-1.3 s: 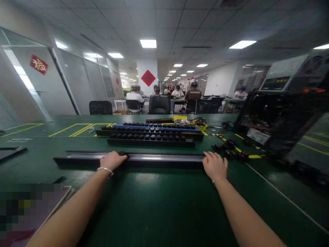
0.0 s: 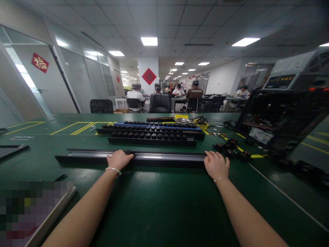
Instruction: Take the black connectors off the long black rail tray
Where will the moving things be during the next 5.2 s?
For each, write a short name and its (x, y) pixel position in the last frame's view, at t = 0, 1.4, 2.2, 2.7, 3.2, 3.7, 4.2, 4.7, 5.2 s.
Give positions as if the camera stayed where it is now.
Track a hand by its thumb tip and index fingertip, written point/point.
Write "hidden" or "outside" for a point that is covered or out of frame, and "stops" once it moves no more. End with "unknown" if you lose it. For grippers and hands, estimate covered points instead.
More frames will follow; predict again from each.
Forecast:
black connector: (128, 153) (132, 154) (135, 154) (136, 154) (141, 155) (144, 155) (147, 155) (150, 156) (154, 156)
left hand: (132, 155)/(125, 155) (137, 154)/(130, 155) (139, 154)/(133, 157) (140, 154)/(134, 156) (143, 155)/(138, 155) (144, 156)/(141, 155) (146, 157)/(144, 155) (149, 160)/(148, 155) (151, 163)/(151, 155)
right hand: (208, 157)/(205, 152) (208, 157)/(206, 152) (208, 156)/(206, 152) (208, 156)/(206, 152) (208, 156)/(206, 152) (207, 156)/(205, 152) (203, 155)/(202, 152) (201, 156)/(200, 152) (190, 158)/(190, 153)

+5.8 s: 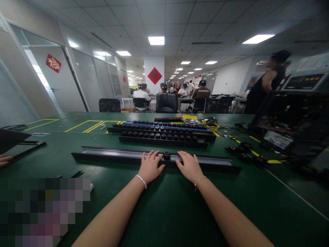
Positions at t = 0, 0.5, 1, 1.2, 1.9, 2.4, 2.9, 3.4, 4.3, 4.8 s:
black connector: (167, 156) (169, 156) (170, 156) (171, 156) (174, 156) (180, 156) (182, 156) (186, 157) (197, 157) (199, 157)
right hand: (177, 160)/(177, 153) (167, 159)/(169, 153) (169, 157)/(170, 155) (170, 157)/(171, 155) (173, 157)/(175, 156) (179, 157)/(180, 156) (181, 157)/(182, 156) (185, 158)/(186, 157) (195, 158)/(197, 158) (197, 158)/(198, 158)

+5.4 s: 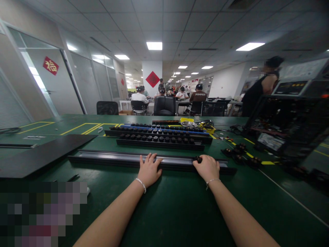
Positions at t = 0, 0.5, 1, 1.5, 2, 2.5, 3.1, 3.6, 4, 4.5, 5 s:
black connector: (198, 160) (202, 160) (205, 160) (208, 161) (212, 160) (214, 160) (219, 161) (223, 162) (226, 162) (230, 162) (235, 162)
right hand: (197, 161)/(198, 161) (199, 161)/(201, 161) (202, 161)/(205, 160) (205, 161)/(207, 161) (209, 161)/(211, 161) (210, 161)/(212, 161) (215, 161)/(217, 161) (219, 161)/(221, 161) (221, 161)/(224, 161) (225, 162)/(228, 161) (230, 162)/(234, 161)

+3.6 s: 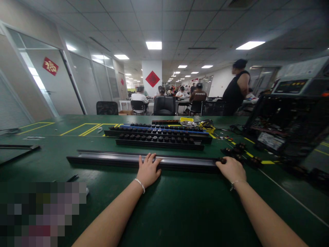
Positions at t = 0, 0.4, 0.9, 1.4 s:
black connector: (223, 161) (226, 161) (230, 161) (235, 161)
right hand: (218, 161)/(221, 161) (220, 161)/(224, 160) (224, 161)/(227, 161) (230, 162)/(234, 161)

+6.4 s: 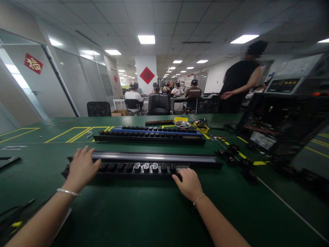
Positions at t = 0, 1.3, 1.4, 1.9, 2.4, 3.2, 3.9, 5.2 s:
black connector: (173, 168) (184, 169) (184, 169) (185, 169) (189, 169) (192, 169) (195, 169) (199, 168)
left hand: (108, 159)/(104, 150) (171, 178)/(176, 167) (172, 179)/(178, 170) (173, 180)/(177, 175) stops
right hand: (175, 175)/(179, 177) (182, 169)/(183, 164) (182, 169)/(182, 164) (183, 170)/(184, 165) (188, 170)/(189, 164) (189, 169)/(191, 164) (192, 169)/(194, 165) (196, 169)/(198, 165)

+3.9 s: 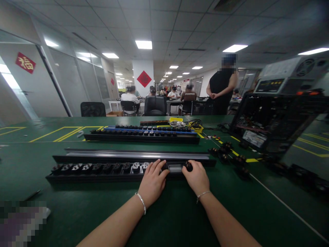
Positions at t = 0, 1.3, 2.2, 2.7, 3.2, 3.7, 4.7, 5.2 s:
black connector: (189, 166) (192, 165) (197, 165) (197, 165) (228, 167) (235, 168) hidden hidden
left hand: (163, 178)/(170, 172) (163, 178)/(170, 171) (163, 178)/(170, 172) (163, 178)/(170, 172) (163, 177)/(170, 171) (163, 177)/(169, 166) (163, 174)/(163, 166) (163, 175)/(163, 167)
right hand: (185, 166)/(187, 162) (189, 167)/(191, 162) (194, 166)/(196, 163) (194, 166)/(196, 163) (221, 167)/(227, 167) (231, 167)/(237, 166) (166, 172)/(166, 162) (166, 169)/(166, 162)

